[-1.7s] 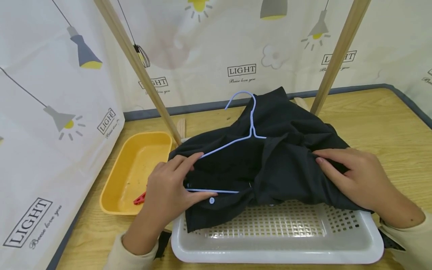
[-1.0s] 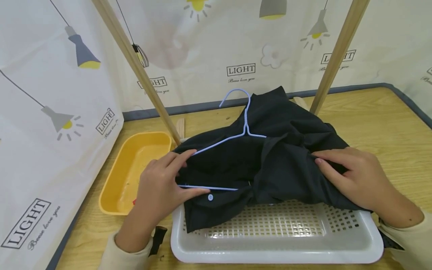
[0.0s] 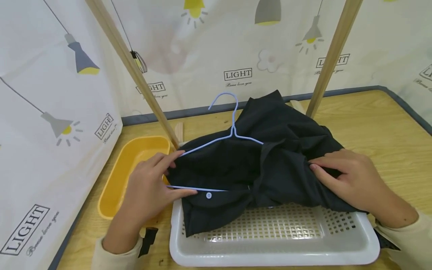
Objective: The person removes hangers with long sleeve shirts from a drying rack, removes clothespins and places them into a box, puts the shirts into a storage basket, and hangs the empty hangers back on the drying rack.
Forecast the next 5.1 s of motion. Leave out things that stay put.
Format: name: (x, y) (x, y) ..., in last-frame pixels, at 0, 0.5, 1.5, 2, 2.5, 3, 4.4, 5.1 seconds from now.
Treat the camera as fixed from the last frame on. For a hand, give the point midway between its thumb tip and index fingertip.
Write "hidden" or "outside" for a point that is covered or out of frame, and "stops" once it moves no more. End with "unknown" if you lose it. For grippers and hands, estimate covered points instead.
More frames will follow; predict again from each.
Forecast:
light blue wire hanger: (232, 150) (217, 146) (186, 133) (183, 136) (182, 140) (226, 145) (271, 135) (323, 68)
left hand: (192, 172) (179, 168) (151, 157) (144, 161) (146, 168) (181, 167) (213, 158) (209, 160)
right hand: (306, 166) (307, 166) (318, 171) (317, 172) (303, 175) (302, 178) (360, 143) (419, 101)

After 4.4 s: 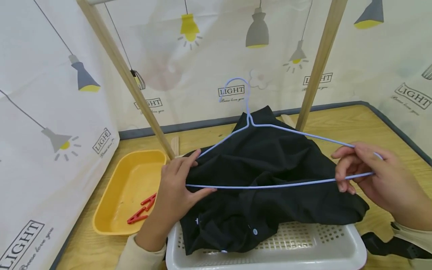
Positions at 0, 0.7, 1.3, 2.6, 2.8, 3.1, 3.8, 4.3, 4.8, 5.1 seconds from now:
light blue wire hanger: (260, 146) (304, 86) (331, 43) (318, 50) stops
right hand: (341, 152) (387, 115) (392, 78) unknown

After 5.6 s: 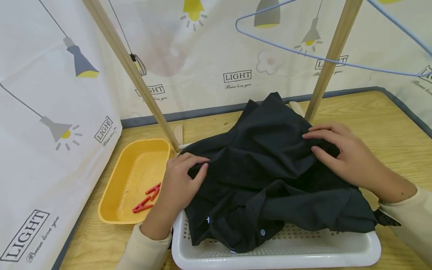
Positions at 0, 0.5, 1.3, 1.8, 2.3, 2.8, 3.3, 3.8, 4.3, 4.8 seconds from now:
right hand: (304, 143) (305, 139) (315, 134) (316, 138) (312, 155) (302, 186) (295, 186) (296, 176) (292, 151) (295, 149)

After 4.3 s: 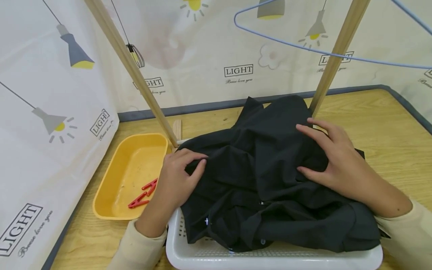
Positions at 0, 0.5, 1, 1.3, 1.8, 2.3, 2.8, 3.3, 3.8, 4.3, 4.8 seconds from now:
right hand: (294, 149) (297, 147) (307, 146) (313, 141) (314, 141) (308, 152) (303, 177) (295, 182) (301, 160) (306, 138) (313, 137)

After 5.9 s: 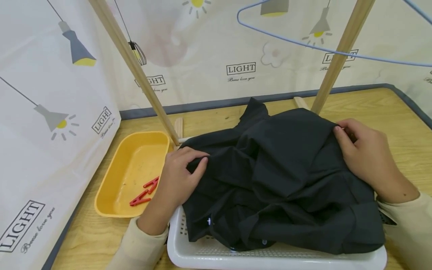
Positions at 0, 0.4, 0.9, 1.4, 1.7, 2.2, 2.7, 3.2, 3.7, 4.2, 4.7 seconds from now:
left hand: (209, 157) (210, 157) (209, 157) (209, 157) (209, 157) (209, 157) (210, 157) (211, 157) (223, 145) (243, 135) (237, 135)
right hand: (328, 129) (317, 137) (303, 163) (297, 177) (297, 177) (294, 172) (301, 177) (299, 178) (294, 174) stops

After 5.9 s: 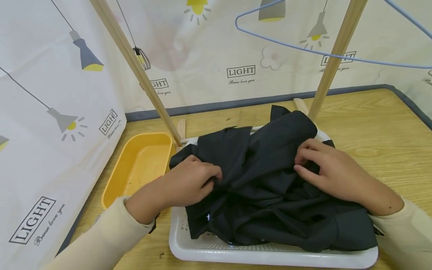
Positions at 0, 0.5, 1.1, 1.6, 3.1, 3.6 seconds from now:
left hand: (218, 180) (224, 179) (223, 199) (247, 166) (253, 164) (260, 152)
right hand: (291, 165) (286, 157) (284, 162) (284, 163) stops

